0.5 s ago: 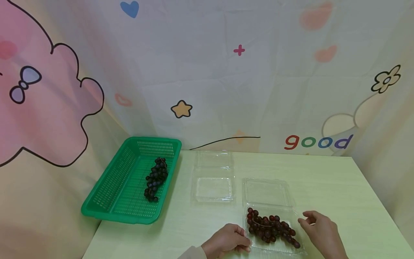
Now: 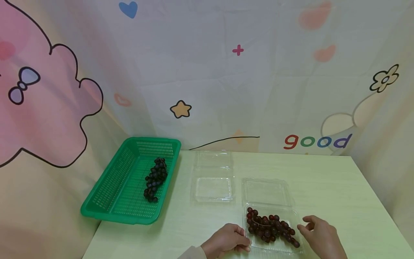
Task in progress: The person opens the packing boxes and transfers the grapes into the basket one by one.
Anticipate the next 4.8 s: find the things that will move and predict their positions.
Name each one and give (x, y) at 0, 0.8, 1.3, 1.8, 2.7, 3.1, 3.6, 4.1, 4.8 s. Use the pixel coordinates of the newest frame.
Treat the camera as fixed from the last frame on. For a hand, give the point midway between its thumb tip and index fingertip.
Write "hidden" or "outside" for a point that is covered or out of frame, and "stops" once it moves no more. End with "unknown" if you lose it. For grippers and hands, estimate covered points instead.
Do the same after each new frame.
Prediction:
left hand: (248, 233) (248, 233) (248, 233) (248, 233) (248, 233) (248, 233) (249, 232) (247, 229) (245, 221)
right hand: (297, 218) (297, 223) (296, 224) (296, 224) (296, 226) (298, 227) stops

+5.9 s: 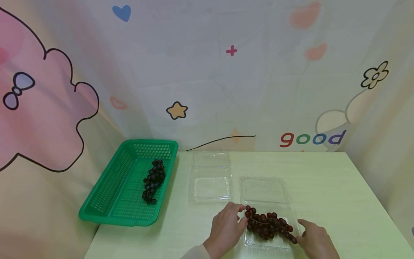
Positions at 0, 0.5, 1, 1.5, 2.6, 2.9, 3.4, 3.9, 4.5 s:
left hand: (246, 208) (249, 205) (251, 206) (251, 208) (252, 207) (252, 206) (254, 206) (258, 204) (263, 203)

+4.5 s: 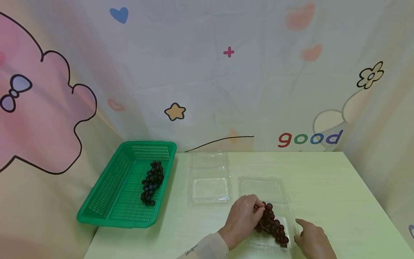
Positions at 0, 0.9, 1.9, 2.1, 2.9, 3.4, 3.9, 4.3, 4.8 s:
bunch of red grapes: (270, 222) (266, 218) (262, 214) (262, 212) (250, 199) (237, 195) (224, 189) (214, 186) (201, 180)
left hand: (262, 203) (263, 199) (263, 195) (262, 194) (249, 180) (237, 175) (224, 169) (213, 164) (199, 160)

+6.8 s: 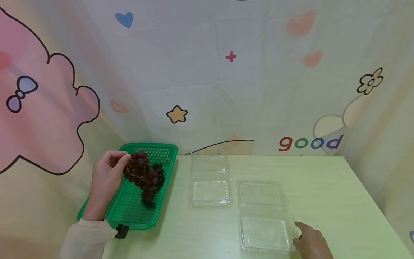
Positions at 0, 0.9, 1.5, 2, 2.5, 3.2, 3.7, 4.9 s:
bunch of red grapes: (141, 173) (124, 177) (115, 183) (115, 190) (114, 193) (118, 194) (121, 191) (123, 188)
left hand: (136, 152) (119, 156) (113, 164) (112, 169) (112, 174) (115, 174) (119, 173) (125, 170)

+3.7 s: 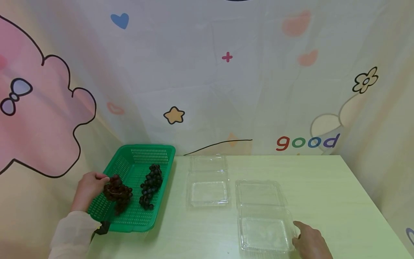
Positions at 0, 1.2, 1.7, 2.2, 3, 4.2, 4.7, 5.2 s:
bunch of red grapes: (118, 194) (121, 190) (121, 189) (124, 186) (126, 184) (129, 182) stops
left hand: (116, 175) (123, 172) (125, 170) (128, 168) (131, 166) (131, 168) (132, 170) (131, 172)

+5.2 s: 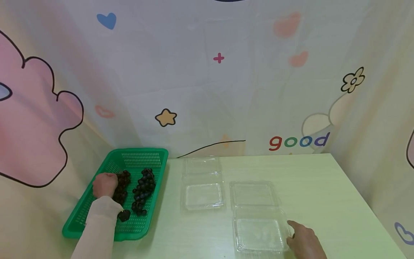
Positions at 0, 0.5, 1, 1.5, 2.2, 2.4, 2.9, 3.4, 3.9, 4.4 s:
clear plastic clamshell box: (257, 216) (257, 216) (257, 216) (258, 214) (258, 211) (259, 210) (259, 207) (259, 204) (259, 200) (260, 194)
left hand: (123, 177) (126, 172) (129, 172) (135, 170) (140, 169) (142, 169) (149, 171) (156, 179) (161, 186) (172, 191)
right hand: (285, 224) (285, 224) (284, 223) (284, 222) (285, 220) (285, 219) (285, 216) (285, 211) (286, 206) (284, 199)

